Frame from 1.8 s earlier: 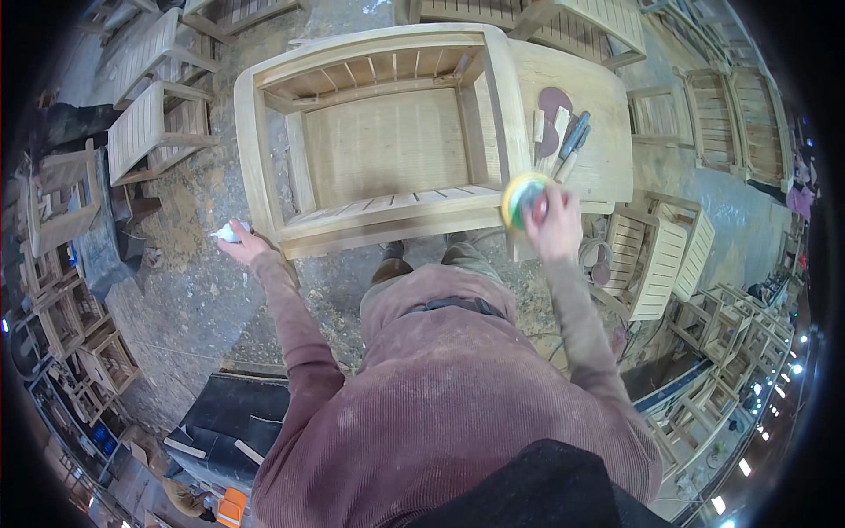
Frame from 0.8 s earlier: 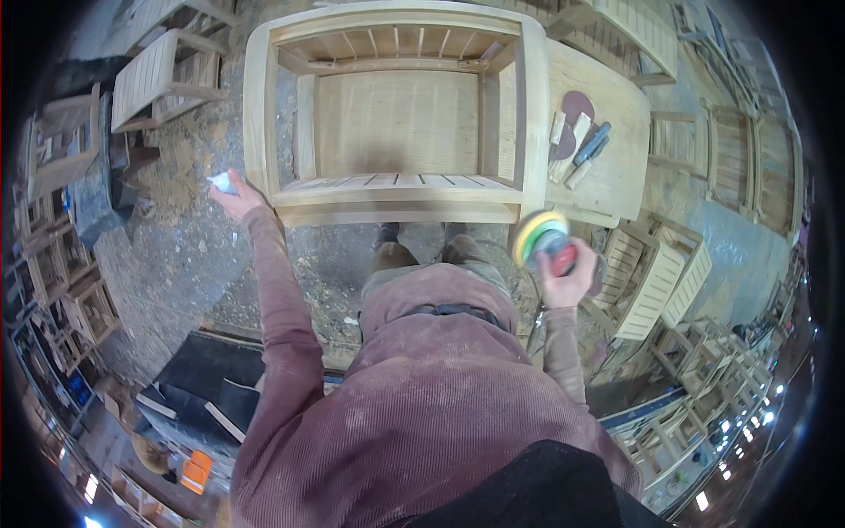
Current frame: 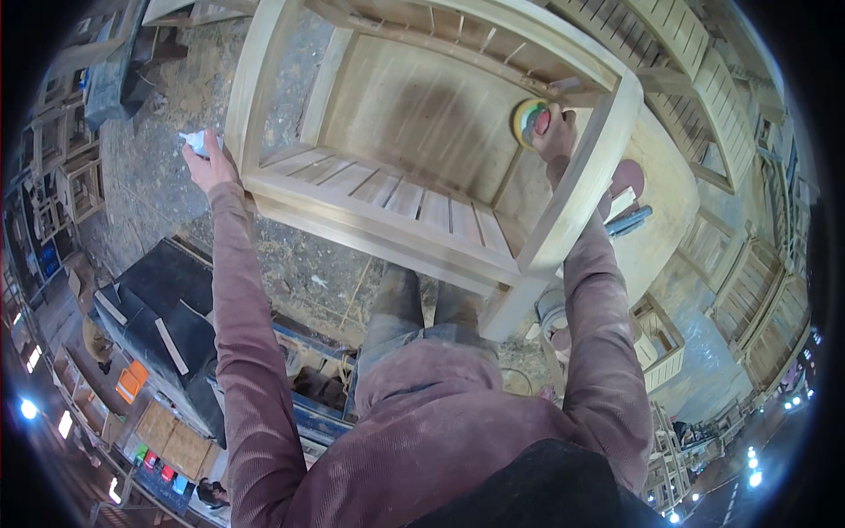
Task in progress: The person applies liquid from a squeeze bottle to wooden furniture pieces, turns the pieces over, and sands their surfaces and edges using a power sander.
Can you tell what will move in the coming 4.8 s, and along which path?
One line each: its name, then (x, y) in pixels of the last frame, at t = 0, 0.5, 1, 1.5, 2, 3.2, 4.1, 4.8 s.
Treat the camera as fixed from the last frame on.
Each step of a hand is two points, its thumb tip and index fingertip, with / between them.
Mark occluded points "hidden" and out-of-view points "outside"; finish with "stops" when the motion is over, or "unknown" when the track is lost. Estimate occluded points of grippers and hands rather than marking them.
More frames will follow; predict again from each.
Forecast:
slatted wooden side table: (422, 139) (422, 139) (422, 139) (422, 139) (422, 139) (434, 85) (436, 140) (517, 67)
red and green power sander with yellow pad: (533, 123) (549, 168) (593, 98) (304, 113) hidden (576, 380) (633, 410) (599, 422)
small white squeeze bottle: (197, 143) (210, 127) (207, 144) (208, 149) (206, 149) (615, 402) (652, 440) (617, 450)
left hand: (209, 130)/(196, 137) (218, 125)/(203, 135) (212, 132)/(205, 136) (212, 142)/(209, 139) (210, 143)/(209, 137) outside (198, 144)/(293, 47) (407, 172)/(438, 139)
right hand: (533, 129)/(544, 110) (532, 167)/(537, 160) (580, 121)/(612, 94) (298, 118)/(300, 110) (320, 68)/(324, 57) (553, 391)/(610, 398) (616, 411)/(655, 433) (585, 426)/(622, 442)

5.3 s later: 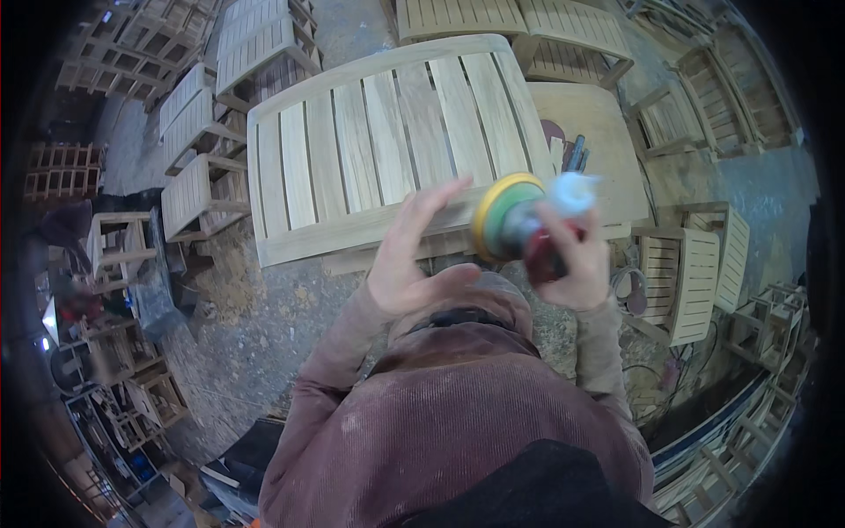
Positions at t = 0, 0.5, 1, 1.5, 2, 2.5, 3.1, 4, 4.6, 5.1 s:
red and green power sander with yellow pad: (519, 227) (530, 239) (620, 269) (617, 250) (606, 229) (518, 131) (512, 121) (554, 131) (560, 202) (565, 213)
small white squeeze bottle: (572, 193) (460, 171) (542, 154) (537, 152) (513, 116) (438, 68) (437, 67) stops
left hand: (467, 261)/(467, 200) (470, 191)/(463, 153) (525, 144)/(557, 145) (522, 139)/(552, 149) (501, 133)/(525, 118) (452, 76)/(434, 56) (451, 75)/(433, 56) (443, 69)/(426, 52) (441, 70)/(421, 54) (434, 71)/(417, 56)
right hand: (537, 254)/(542, 205) (542, 269)/(559, 223) (615, 287)/(645, 269) (612, 268)/(643, 248) (604, 246)/(633, 219) (532, 123)/(537, 99) (517, 122)/(525, 95) (555, 135)/(572, 106) (567, 189)/(570, 183) (571, 205)/(574, 194)

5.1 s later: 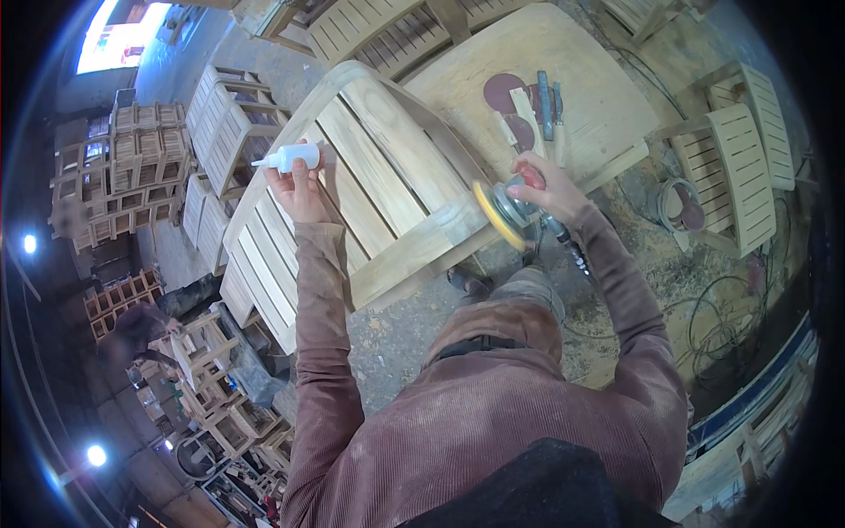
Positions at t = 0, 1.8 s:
red and green power sander with yellow pad: (512, 205) (279, 125)
small white squeeze bottle: (294, 157) (266, 330)
left hand: (293, 160)/(278, 151) (267, 333)/(262, 333)
right hand: (513, 195)/(518, 174) (253, 120)/(252, 90)

